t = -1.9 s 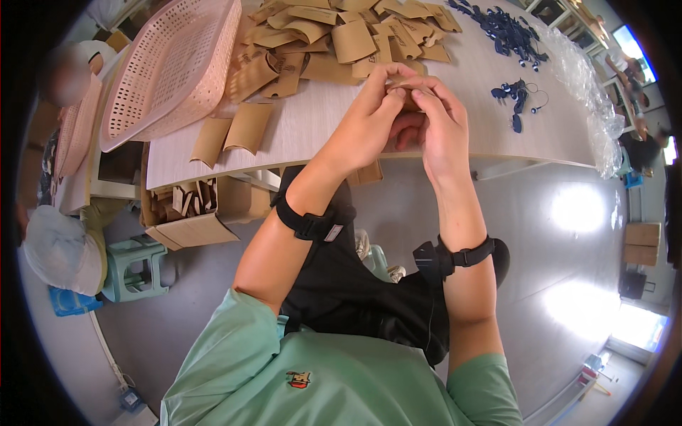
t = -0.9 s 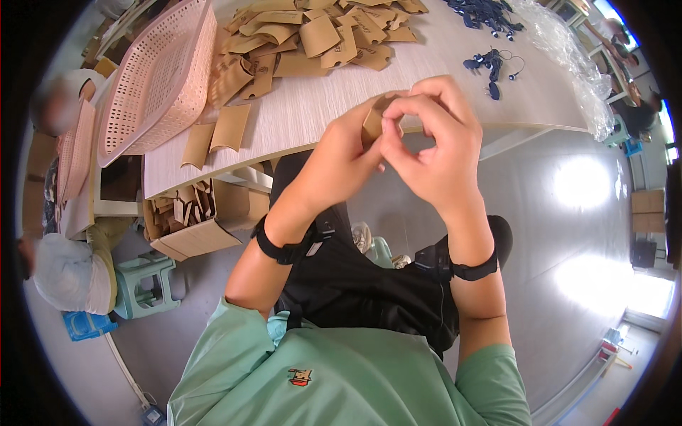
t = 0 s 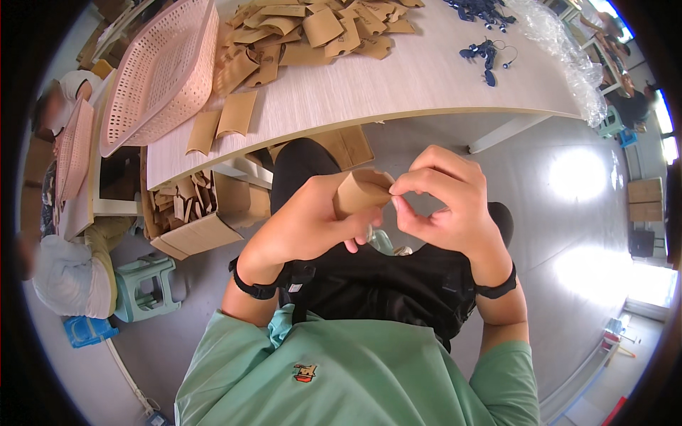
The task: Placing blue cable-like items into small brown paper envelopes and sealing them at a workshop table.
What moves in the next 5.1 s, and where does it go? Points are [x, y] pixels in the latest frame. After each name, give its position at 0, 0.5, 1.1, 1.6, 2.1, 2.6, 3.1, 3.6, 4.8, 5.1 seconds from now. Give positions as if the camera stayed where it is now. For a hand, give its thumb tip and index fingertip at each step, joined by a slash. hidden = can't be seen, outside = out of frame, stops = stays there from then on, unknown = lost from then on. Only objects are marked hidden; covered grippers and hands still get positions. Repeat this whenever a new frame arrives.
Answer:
brown paper envelope: [362, 193] [367, 199] [370, 201] [400, 177] [390, 195] [389, 198] [387, 203] [389, 208] [388, 213] [385, 214]
left hand: [376, 215]/[386, 197] [381, 218]/[390, 195] [379, 219]/[390, 201] [387, 193]/[387, 122] [391, 190]/[402, 181] [392, 191]/[400, 183] [389, 197]/[399, 188] [390, 202]/[401, 192] [403, 213]/[421, 197] [397, 193]/[429, 206]
right hand: [403, 198]/[407, 195] [393, 211]/[397, 203] [407, 205]/[410, 207] [427, 183]/[431, 179] [440, 193]/[433, 194] [452, 187]/[444, 189] [471, 195]/[451, 206] [464, 208]/[449, 212] [429, 208]/[420, 179] [421, 210]/[431, 158]

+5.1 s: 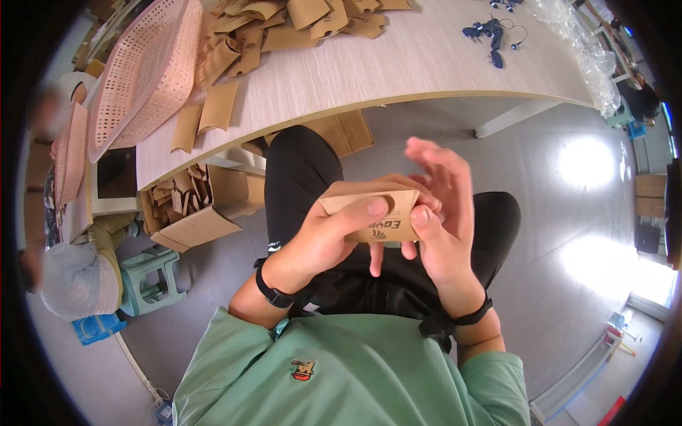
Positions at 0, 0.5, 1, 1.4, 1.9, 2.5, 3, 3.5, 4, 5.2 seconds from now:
brown paper envelope: [373, 215] [382, 233] [370, 218] [332, 200] [185, 127] [198, 112] [235, 184] hidden hidden hidden
brown paper envelope: [218, 105] [218, 105] [218, 105] [218, 105] [218, 105] [206, 111] [238, 187] hidden hidden hidden
brown paper envelope: [186, 128] [186, 128] [186, 128] [186, 128] hidden hidden [238, 188] hidden hidden hidden
small bunch of blue earphones: [492, 33] [492, 33] [492, 33] [492, 33] [492, 33] [492, 33] [492, 33] [492, 33] [492, 33] [460, 7]
left hand: [383, 194]/[425, 204] [397, 227]/[408, 198] [390, 222]/[397, 196] [339, 187]/[366, 186] [213, 116]/[183, 103] [210, 124]/[185, 91] [233, 184]/[235, 165] [286, 133]/[283, 121] [314, 96]/[324, 73] [312, 89]/[318, 55]
right hand: [414, 211]/[428, 148] [419, 211]/[428, 204] [413, 207]/[423, 202] [381, 212]/[384, 211] [390, 179]/[389, 172] [392, 154]/[395, 150] [398, 69]/[419, 35] [392, 73]/[414, 41] [396, 75]/[413, 44] [462, 13]/outside

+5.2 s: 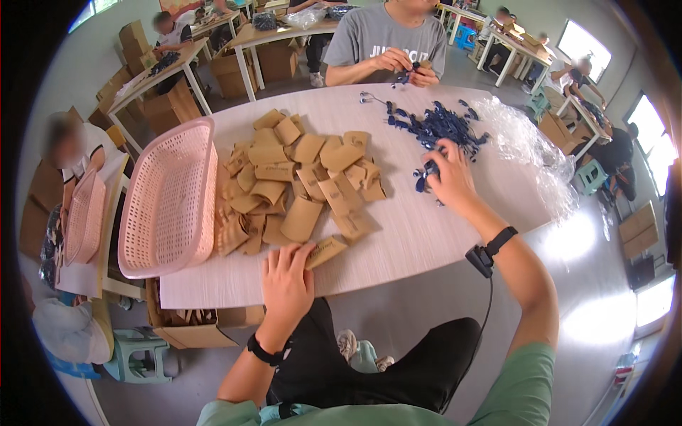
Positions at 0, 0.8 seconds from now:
small bunch of blue earphones: [427, 174] [450, 151]
right hand: [429, 177]/[424, 159] [454, 123]/[461, 109]

